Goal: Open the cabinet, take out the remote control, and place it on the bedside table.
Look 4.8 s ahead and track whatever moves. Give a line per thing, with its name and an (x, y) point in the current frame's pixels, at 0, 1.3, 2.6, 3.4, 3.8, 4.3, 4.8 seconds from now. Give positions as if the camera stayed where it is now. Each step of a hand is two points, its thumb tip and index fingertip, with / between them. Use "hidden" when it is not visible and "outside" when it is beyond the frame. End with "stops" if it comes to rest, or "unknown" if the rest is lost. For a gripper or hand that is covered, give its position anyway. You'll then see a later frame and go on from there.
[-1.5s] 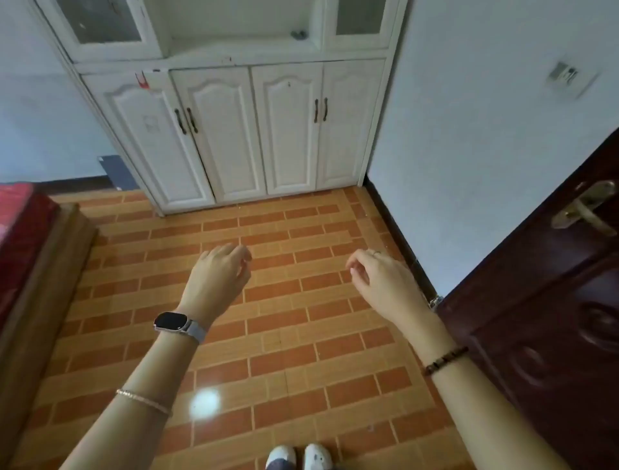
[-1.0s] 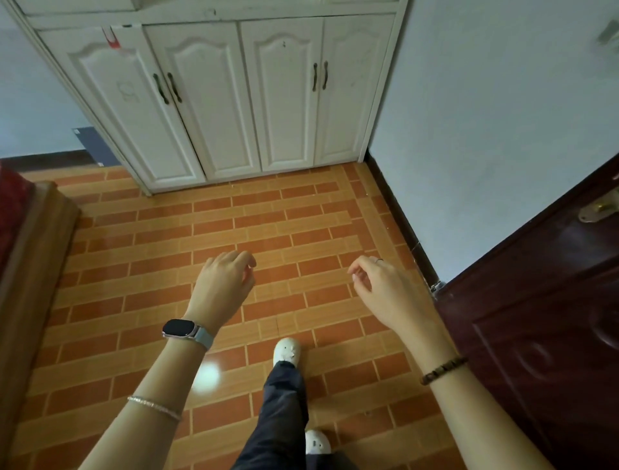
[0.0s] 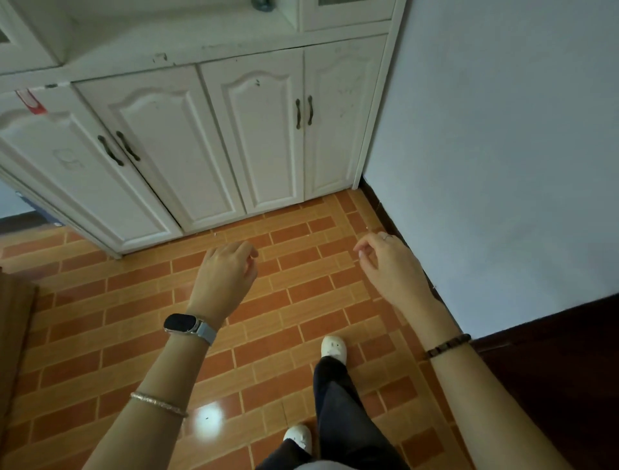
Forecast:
white cabinet door with glass pane: (348, 10) (348, 10) (348, 10) outside outside outside outside
left hand: (251, 263)/(253, 259) (300, 56)/(302, 55) outside outside outside outside outside
right hand: (361, 253)/(357, 250) (363, 63)/(359, 63) outside outside outside outside outside

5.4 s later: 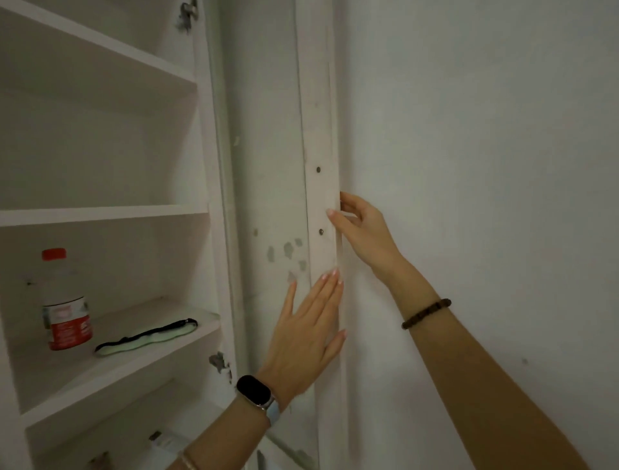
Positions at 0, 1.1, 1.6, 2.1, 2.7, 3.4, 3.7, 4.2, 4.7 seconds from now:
white cabinet door with glass pane: (276, 194) (254, 348) stops
white remote control: (169, 443) (169, 443) (169, 443) (169, 443) (167, 433) (162, 436) (160, 434) outside outside
left hand: (344, 326)/(335, 281) (283, 322)/(285, 308) outside outside outside outside outside outside outside
right hand: (330, 209)/(333, 194) (321, 263)/(321, 238) (191, 427)/(187, 411) (180, 468)/(177, 455) (175, 443)/(182, 425) (162, 454)/(177, 441) (166, 446)/(176, 430) outside outside

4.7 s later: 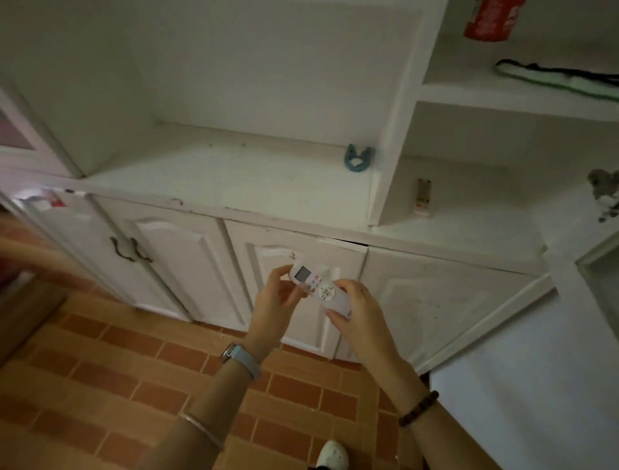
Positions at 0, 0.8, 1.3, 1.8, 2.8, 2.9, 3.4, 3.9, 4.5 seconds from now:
white remote control: (321, 289) outside outside hidden hidden hidden hidden hidden hidden
left hand: (304, 284)/(297, 269) outside unknown
right hand: (325, 308)/(335, 281) outside outside unknown

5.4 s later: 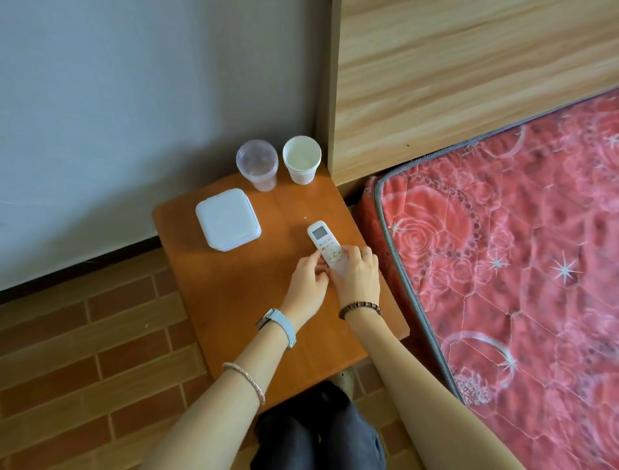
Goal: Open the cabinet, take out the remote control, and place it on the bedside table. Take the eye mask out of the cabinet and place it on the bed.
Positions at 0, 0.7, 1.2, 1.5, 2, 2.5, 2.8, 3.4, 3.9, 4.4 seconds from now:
white remote control: (328, 246) (330, 221) (334, 230) (334, 230) (334, 230) (334, 230) (334, 230) hidden hidden hidden
left hand: (325, 268)/(325, 248) (326, 239)/(324, 221) (324, 256)/(323, 235) (300, 280)/(303, 242) (278, 383)/(307, 322) outside unknown
right hand: (331, 263)/(344, 246) (331, 243)/(344, 227) (366, 246)/(366, 232) (467, 277)/(453, 261) outside unknown

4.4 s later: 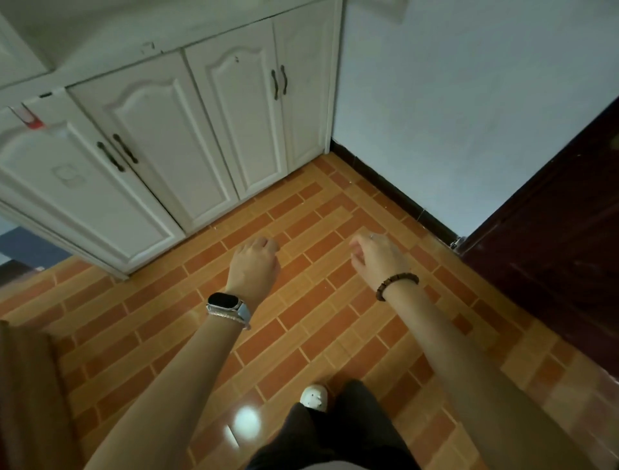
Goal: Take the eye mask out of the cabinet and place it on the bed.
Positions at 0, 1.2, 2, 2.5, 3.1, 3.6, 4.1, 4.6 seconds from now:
left hand: (271, 257)/(275, 248) (325, 115)/(324, 114) (301, 40)/(301, 39) (293, 7)/(292, 5) outside outside outside outside
right hand: (354, 251)/(353, 243) (382, 104)/(379, 101) (350, 35)/(347, 36) outside/(330, 0) outside outside outside outside

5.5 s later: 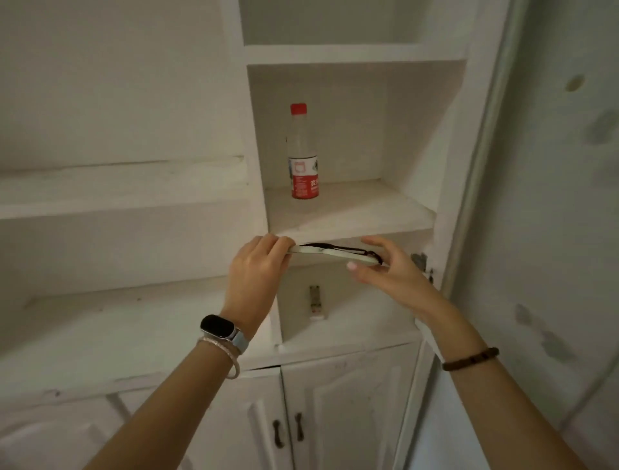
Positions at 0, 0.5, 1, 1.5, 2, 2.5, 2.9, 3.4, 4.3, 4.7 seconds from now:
green eye mask with black strap: (332, 252) (192, 407) outside hidden hidden hidden hidden hidden hidden hidden
left hand: (287, 252)/(288, 247) outside/(139, 440) outside unknown
right hand: (349, 265)/(357, 239) (229, 398)/(226, 369) outside unknown

